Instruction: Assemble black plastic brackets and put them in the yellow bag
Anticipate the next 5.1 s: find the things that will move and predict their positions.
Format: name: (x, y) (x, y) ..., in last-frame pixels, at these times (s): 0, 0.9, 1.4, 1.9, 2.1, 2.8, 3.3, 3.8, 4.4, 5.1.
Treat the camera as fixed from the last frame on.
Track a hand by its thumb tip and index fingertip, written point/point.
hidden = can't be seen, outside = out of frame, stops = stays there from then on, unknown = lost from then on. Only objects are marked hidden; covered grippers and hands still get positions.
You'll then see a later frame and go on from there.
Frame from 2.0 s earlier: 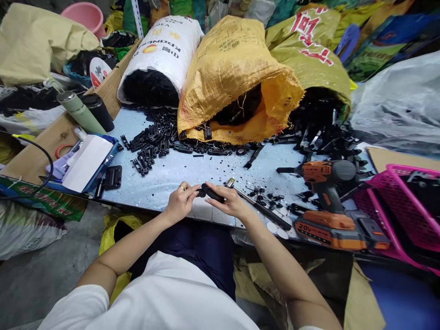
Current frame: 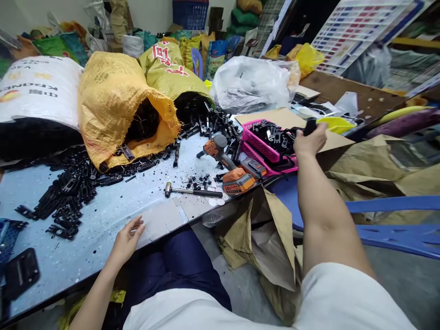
black plastic bracket base: hidden (151, 213) (136, 212) (135, 208) (132, 207) (132, 212) (130, 212) (132, 207) (143, 207) (145, 212)
short black plastic link: hidden hidden (123, 217) (128, 212) (126, 211) hidden hidden hidden (133, 207) (135, 211)
left hand: (143, 226)/(142, 217) (70, 213)/(61, 213) (120, 221)/(120, 210) (121, 220)/(121, 207) (118, 220)/(117, 206) (120, 219)/(119, 205) (112, 217)/(114, 201) (114, 208)/(119, 195) (128, 217)/(125, 207) (131, 221)/(128, 211)
right hand: (295, 129)/(311, 132) (142, 215)/(145, 210) (124, 213)/(122, 202) (129, 213)/(124, 197) (127, 214)/(122, 197) (128, 219)/(126, 199) (124, 219)/(123, 194) (126, 211)/(129, 189) (133, 207)/(135, 190) (133, 207)/(137, 195)

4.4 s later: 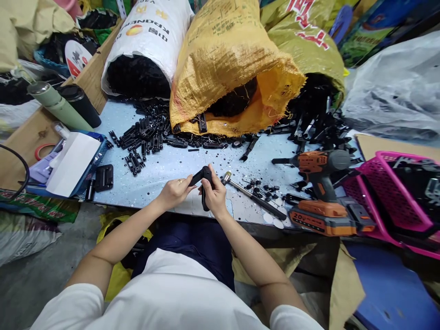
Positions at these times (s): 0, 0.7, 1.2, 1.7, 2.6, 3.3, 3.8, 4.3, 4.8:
black plastic bracket base: (206, 183) (203, 188) (185, 201) (182, 196) (180, 196) (180, 195) (192, 195) stops
short black plastic link: (197, 178) (194, 182) hidden hidden hidden hidden (182, 202) stops
long black plastic arm: (249, 148) (249, 148) (253, 143) (251, 153) (208, 210) (207, 204) (221, 210) stops
left hand: (194, 186)/(194, 175) (192, 190)/(191, 179) (183, 200)/(187, 186) (196, 200)/(200, 191) (201, 220)/(198, 197) (202, 212)/(200, 195) (201, 145)/(202, 144) (177, 183)/(174, 185) (181, 185)/(177, 181)
right hand: (203, 180)/(208, 164) (201, 180)/(204, 169) (245, 144)/(255, 138) (249, 152)/(256, 153) (204, 214)/(209, 210) (207, 206)/(211, 203) (225, 171)/(223, 170) (224, 161)/(224, 159) (215, 197)/(215, 198)

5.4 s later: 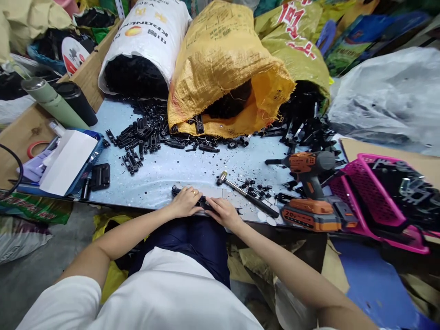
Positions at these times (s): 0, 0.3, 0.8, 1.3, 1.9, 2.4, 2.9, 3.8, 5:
black plastic bracket base: (189, 195) (189, 196) (189, 196) (190, 195) (191, 214) (204, 238) (191, 194) (178, 153) (178, 153)
long black plastic arm: (210, 206) (209, 203) (220, 206) (220, 211) (212, 220) hidden hidden hidden hidden
black plastic bracket base: (199, 124) (199, 124) (199, 124) (199, 124) (199, 124) (199, 124) (198, 120) (190, 201) (198, 181)
short black plastic link: hidden hidden hidden hidden hidden hidden hidden (178, 179) (192, 177)
left hand: (205, 209)/(203, 196) (203, 209)/(202, 196) (193, 210)/(188, 207) (181, 205)/(178, 207) (193, 206)/(182, 207) (190, 247)/(209, 214) (173, 144)/(167, 139) (178, 182)/(181, 176) (190, 177)/(197, 167)
right hand: (209, 209)/(206, 197) (211, 208)/(204, 197) (198, 207)/(193, 193) (178, 201)/(172, 192) (214, 229)/(226, 220) (193, 202)/(185, 187) (195, 126)/(202, 115) (189, 207)/(185, 195) (194, 189)/(202, 170)

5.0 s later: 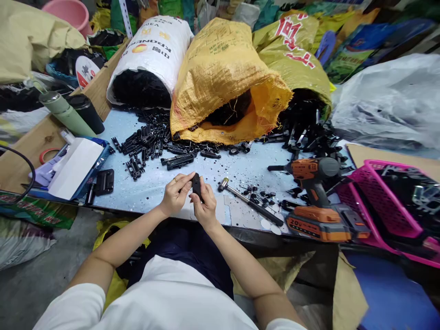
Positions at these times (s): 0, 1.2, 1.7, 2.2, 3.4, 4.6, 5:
black plastic bracket base: (197, 187) (195, 198) (189, 200) (190, 200) (192, 204) (200, 193) (192, 197)
short black plastic link: (190, 183) (183, 209) (180, 214) (182, 214) hidden (194, 207) (185, 212)
small hammer with black handle: (250, 203) (250, 203) (250, 203) (250, 203) (250, 203) (236, 172) (261, 181)
flat black plastic plate: hidden hidden hidden (285, 195) (257, 188) hidden hidden
left hand: (188, 183)/(195, 173) (188, 199)/(194, 194) (183, 202)/(188, 195) (184, 202)/(189, 195) (188, 206)/(192, 200) (198, 193)/(201, 189) (188, 200)/(193, 195)

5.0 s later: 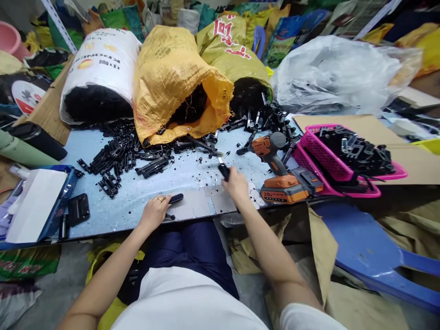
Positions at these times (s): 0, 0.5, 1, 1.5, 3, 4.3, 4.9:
black plastic bracket base: (171, 200) (172, 203) (162, 206) (167, 204) (169, 202) (167, 203) (176, 201)
small hammer with black handle: (223, 168) (241, 182) stops
flat black plastic plate: hidden (208, 185) (192, 188) (198, 198) (229, 177) stops
long black plastic arm: hidden hidden hidden hidden hidden (189, 206) (204, 205)
left hand: (170, 204)/(173, 197) (170, 206)/(174, 199) (185, 198)/(184, 187) (180, 204)/(180, 197) (181, 202)/(182, 196) (187, 210)/(180, 199) (174, 164)/(176, 162)
right hand: (218, 178)/(220, 169) (206, 185)/(207, 177) (198, 175)/(189, 177) (196, 202)/(195, 188) unknown

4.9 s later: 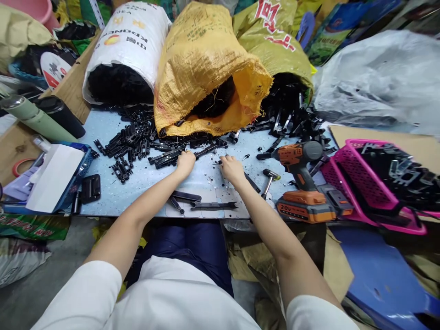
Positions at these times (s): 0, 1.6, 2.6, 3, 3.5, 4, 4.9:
black plastic bracket base: (185, 196) (186, 197) (172, 183) (172, 163) stops
long black plastic arm: (214, 205) (202, 205) (182, 185) (182, 164) (179, 166) stops
black plastic bracket base: hidden hidden hidden hidden (184, 121) (185, 204) (190, 195)
short black plastic link: hidden hidden hidden hidden hidden (170, 179) (183, 193)
left hand: (190, 158)/(191, 156) (193, 206)/(192, 192) (185, 191)/(178, 171) (183, 163)/(178, 147) (136, 145)/(132, 143) (167, 180)/(169, 171) (180, 193)/(186, 183)
right hand: (220, 166)/(220, 163) (203, 208)/(205, 196) unknown

